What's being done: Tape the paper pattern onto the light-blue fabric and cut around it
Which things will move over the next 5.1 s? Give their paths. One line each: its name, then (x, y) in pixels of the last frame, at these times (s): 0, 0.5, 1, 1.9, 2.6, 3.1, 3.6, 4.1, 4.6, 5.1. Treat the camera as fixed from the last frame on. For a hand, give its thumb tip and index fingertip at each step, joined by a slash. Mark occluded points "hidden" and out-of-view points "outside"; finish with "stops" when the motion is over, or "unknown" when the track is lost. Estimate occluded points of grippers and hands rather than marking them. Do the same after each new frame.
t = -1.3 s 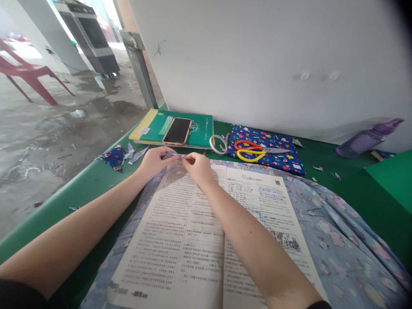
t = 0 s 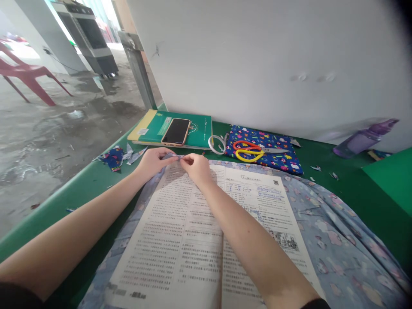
light-blue patterned fabric: (335, 241) (335, 242) (335, 241) (335, 242) (334, 241) (334, 240) (335, 242) (335, 242) (343, 251) (352, 255)
left hand: (179, 158)/(175, 158) (180, 160)/(177, 158) (179, 157)/(175, 156) (180, 159)/(176, 157) (179, 158)/(168, 153) (176, 156)/(170, 152) (174, 155)/(173, 153) (170, 152)/(174, 153) (169, 159)/(173, 152) (169, 157)/(173, 151)
right hand: (181, 160)/(180, 161) (180, 162)/(181, 163) (182, 161)/(181, 161) (180, 162)/(181, 163) (181, 162)/(182, 163) (183, 160)/(185, 162) (195, 150)/(192, 149) (198, 146)/(195, 149) (181, 153)/(176, 152) (228, 173)/(225, 166)

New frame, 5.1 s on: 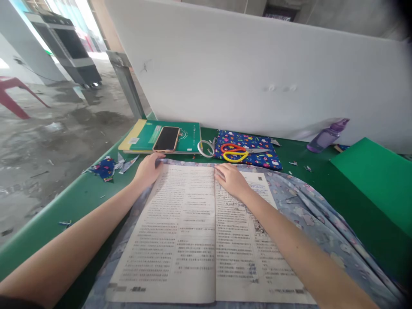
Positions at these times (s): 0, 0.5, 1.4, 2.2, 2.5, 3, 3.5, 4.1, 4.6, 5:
light-blue patterned fabric: (319, 230) (317, 233) (310, 227) (312, 221) (314, 223) (316, 225) (315, 227) (312, 227) stops
left hand: (161, 163)/(164, 157) (160, 163)/(165, 159) (159, 159)/(162, 159) (155, 164)/(160, 163) (157, 164)/(161, 168) (158, 165)/(159, 169) (157, 173)/(160, 177) (159, 174)/(172, 166) (192, 182)/(194, 167) (191, 186)/(189, 169)
right hand: (217, 174)/(214, 167) (214, 175)/(212, 167) (230, 170)/(229, 166) (240, 175)/(233, 175) (240, 176)/(236, 178) (229, 170)/(240, 176) (226, 171)/(232, 173) (205, 185)/(204, 168) stops

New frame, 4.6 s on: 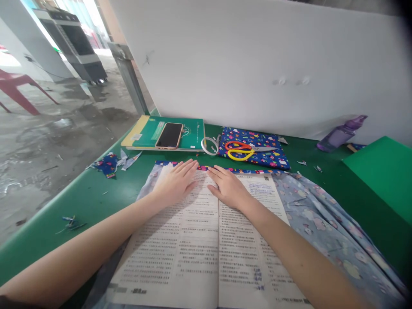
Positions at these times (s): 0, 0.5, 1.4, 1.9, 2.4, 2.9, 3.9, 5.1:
white tape roll: (210, 146) (210, 146) (210, 146) (210, 146) (208, 154) (204, 168) (200, 184) (197, 178)
left hand: (195, 181)/(197, 165) (194, 184)/(192, 167) (170, 173)/(170, 162) (205, 152)/(212, 149) (201, 165)/(202, 166) (205, 191)/(208, 179) (199, 182)/(202, 191) (195, 185)/(208, 180)
right hand: (209, 186)/(207, 172) (210, 186)/(209, 169) (219, 177)/(214, 168) (230, 170)/(226, 164) (228, 171)/(225, 160) (210, 184)/(207, 187) (200, 202)/(199, 204) (203, 195)/(200, 193)

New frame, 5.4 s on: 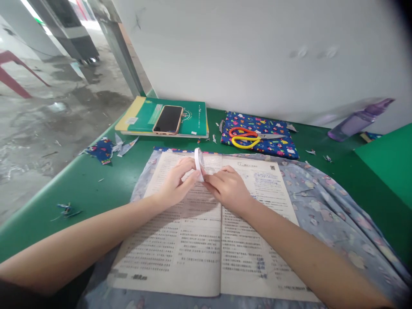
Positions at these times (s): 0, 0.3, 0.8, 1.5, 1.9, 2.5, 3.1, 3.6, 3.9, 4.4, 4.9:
white tape roll: (200, 165) (198, 163) (214, 165) (203, 162) (198, 165) (196, 171) (199, 166) (197, 161) (187, 161) (192, 167) (191, 168)
left hand: (200, 171)/(204, 176) (198, 168)/(203, 173) (208, 186)/(209, 188) (202, 180)/(204, 184) (197, 179)/(198, 185) (194, 175)/(200, 169) (204, 180)/(205, 175) (201, 175)/(199, 177) (195, 175)/(193, 175) (201, 178)/(200, 180) (201, 177)/(199, 177)
right hand: (205, 182)/(203, 181) (205, 185)/(202, 178) (215, 178)/(211, 172) (208, 180)/(214, 163) (219, 174)/(211, 163) (208, 178)/(207, 174) (207, 178)/(208, 180) (212, 175)/(209, 172) (214, 177)/(204, 171) (208, 179)/(210, 177) (206, 178)/(205, 179)

